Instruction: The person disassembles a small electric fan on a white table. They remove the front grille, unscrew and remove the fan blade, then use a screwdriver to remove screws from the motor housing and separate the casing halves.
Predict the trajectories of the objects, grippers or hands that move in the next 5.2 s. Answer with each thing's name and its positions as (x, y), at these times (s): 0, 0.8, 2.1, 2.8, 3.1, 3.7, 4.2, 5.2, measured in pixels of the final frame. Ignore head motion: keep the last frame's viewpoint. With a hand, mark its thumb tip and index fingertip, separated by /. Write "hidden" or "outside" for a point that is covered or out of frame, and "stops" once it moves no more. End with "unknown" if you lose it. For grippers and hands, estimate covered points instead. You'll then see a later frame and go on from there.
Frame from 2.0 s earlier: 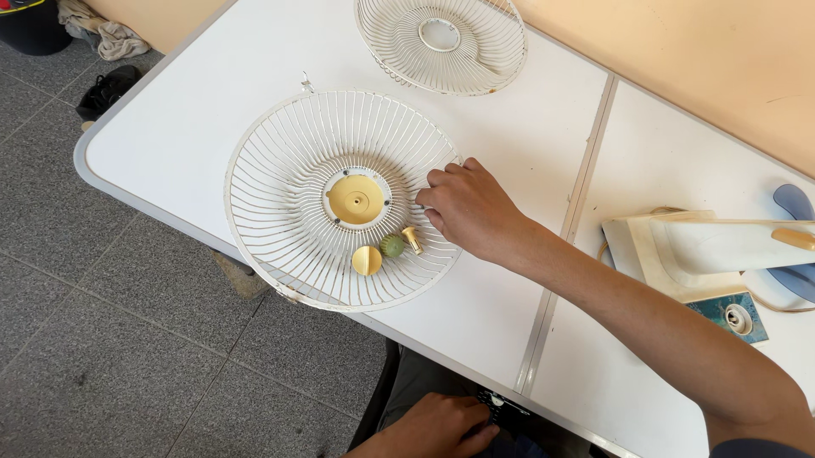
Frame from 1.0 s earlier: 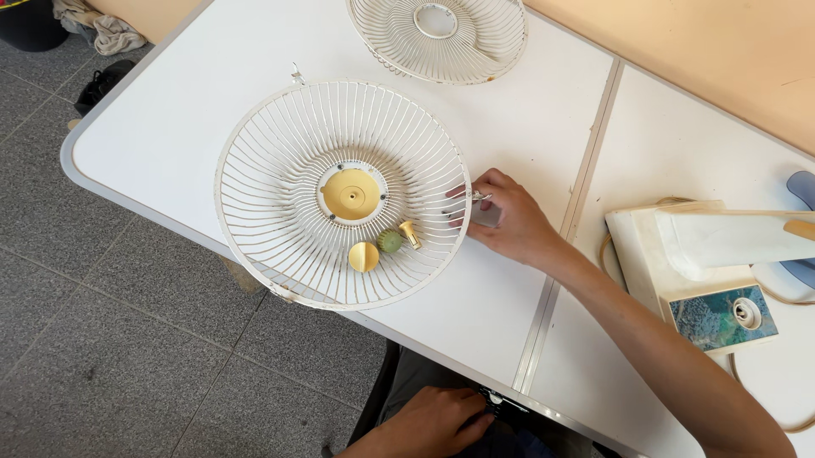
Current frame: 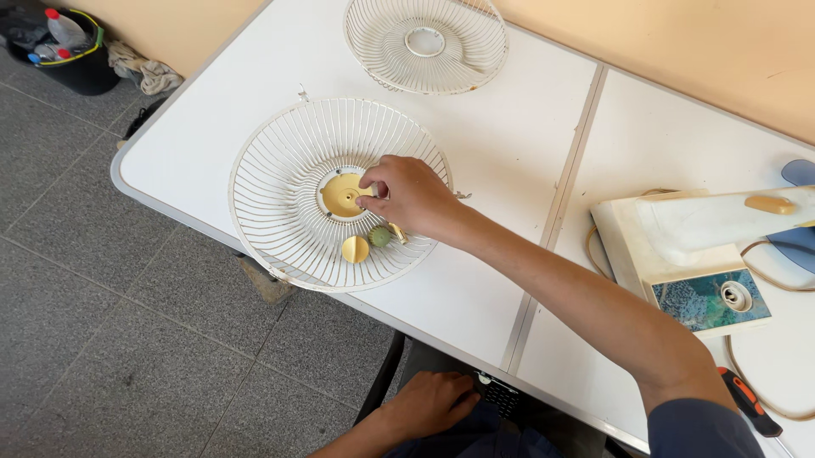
yellow wing bolt: (769, 204) (769, 204) (735, 209) (801, 226) (773, 215) (778, 215) (766, 211) (812, 220)
small dark screw: (357, 200) (443, 254) hidden hidden hidden hidden hidden hidden
left hand: (475, 399)/(462, 398) (712, 431)/(681, 419) (735, 192)/(685, 239) (780, 242)/outside (743, 237)/(773, 213) (756, 249)/(793, 231) (739, 244)/(772, 196) (794, 254)/outside
right hand: (359, 205)/(367, 193) outside/(784, 295) outside/(793, 176) outside outside/(803, 172) outside outside outside

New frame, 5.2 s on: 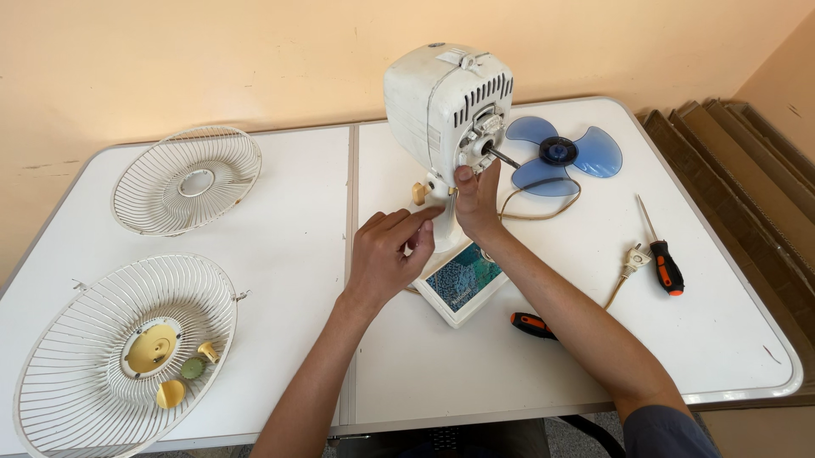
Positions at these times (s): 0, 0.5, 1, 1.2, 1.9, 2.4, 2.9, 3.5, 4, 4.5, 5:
left hand: (431, 219)/(444, 202) (438, 223)/(439, 215) (430, 223)/(429, 183) (414, 216)/(405, 174) (422, 215)/(416, 187) (419, 213)/(418, 198) (422, 216)/(415, 191) (419, 214)/(428, 206) (429, 219)/(436, 189) (416, 217)/(414, 185) (416, 213)/(414, 176)

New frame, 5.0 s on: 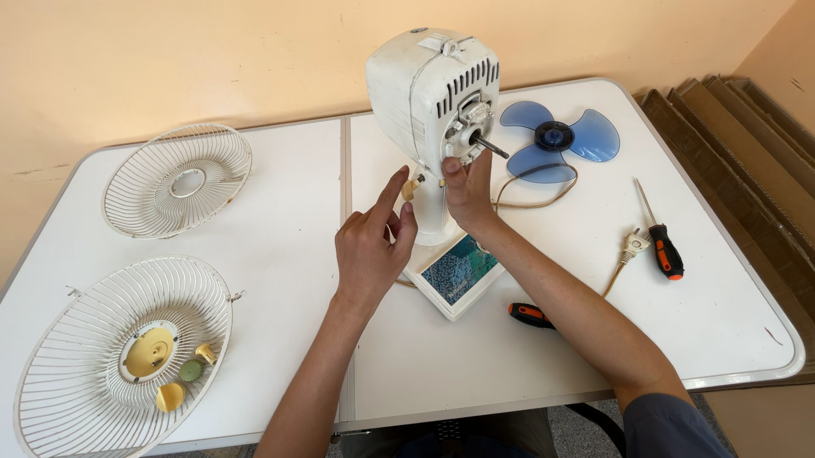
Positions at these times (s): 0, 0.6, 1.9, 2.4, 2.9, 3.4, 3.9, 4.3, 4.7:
left hand: (406, 209)/(402, 170) (416, 208)/(420, 199) (407, 206)/(407, 178) (417, 216)/(419, 188) (408, 205)/(406, 199) (413, 207)/(405, 194) (408, 210)/(398, 177) (402, 209)/(396, 179) (408, 212)/(411, 185)

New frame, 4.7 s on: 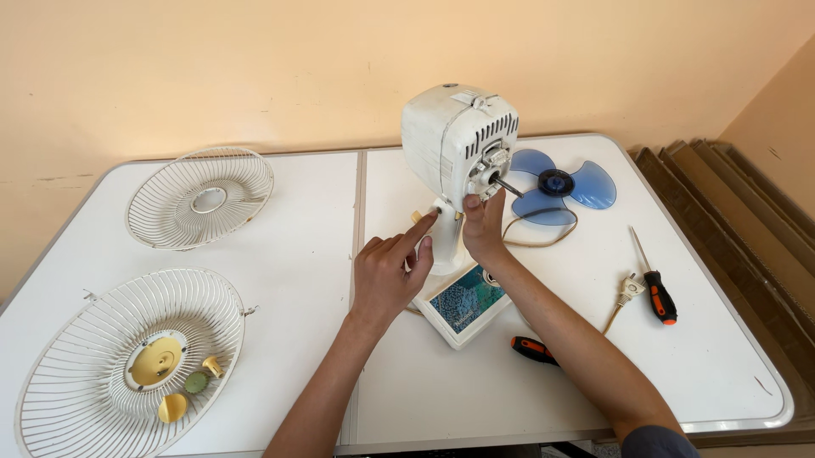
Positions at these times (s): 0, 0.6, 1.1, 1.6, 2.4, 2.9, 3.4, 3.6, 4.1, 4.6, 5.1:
left hand: (429, 239)/(434, 214) (429, 243)/(433, 212) (428, 240)/(422, 230) (430, 237)/(417, 198) (420, 227)/(410, 233) (434, 232)/(413, 213) (420, 221)/(412, 215) (427, 214)/(429, 235) (435, 218)/(427, 226) (423, 217)/(416, 204) (416, 212)/(438, 247)
right hand: (471, 197)/(467, 164) (472, 199)/(470, 165) (472, 200)/(470, 166) (472, 198)/(477, 161) (474, 200)/(483, 159) (475, 200)/(483, 156) (474, 198)/(479, 159) stops

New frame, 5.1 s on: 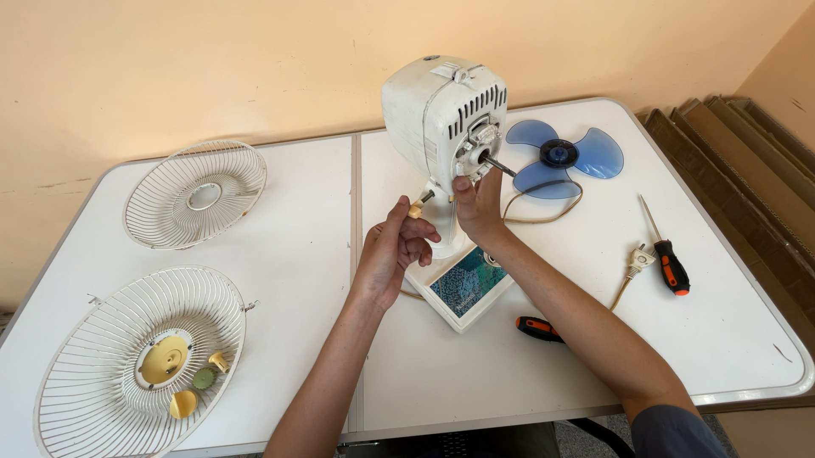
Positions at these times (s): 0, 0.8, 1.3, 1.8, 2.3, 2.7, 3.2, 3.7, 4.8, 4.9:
left hand: (404, 198)/(429, 233) (426, 214)/(441, 225) (421, 216)/(414, 184) (420, 215)/(430, 238) (418, 219)/(422, 195) (412, 207)/(421, 231) (427, 220)/(411, 211) (399, 199)/(418, 223) (413, 201)/(428, 232) (397, 199)/(426, 241)

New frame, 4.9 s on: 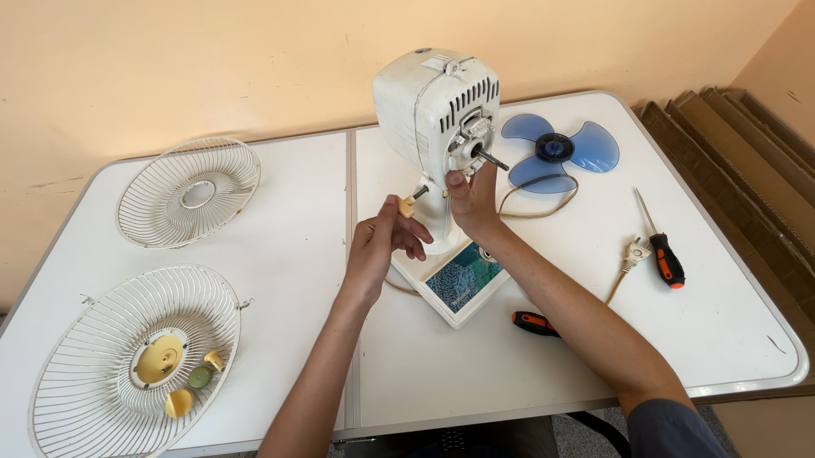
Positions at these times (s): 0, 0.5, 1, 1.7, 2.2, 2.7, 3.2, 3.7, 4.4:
left hand: (392, 197)/(422, 239) (421, 211)/(397, 218) (393, 194)/(422, 232) (393, 192)/(415, 226) (404, 195)/(417, 221) (405, 203)/(401, 222) (410, 207)/(401, 219) (417, 208)/(404, 212) (412, 204)/(398, 210)

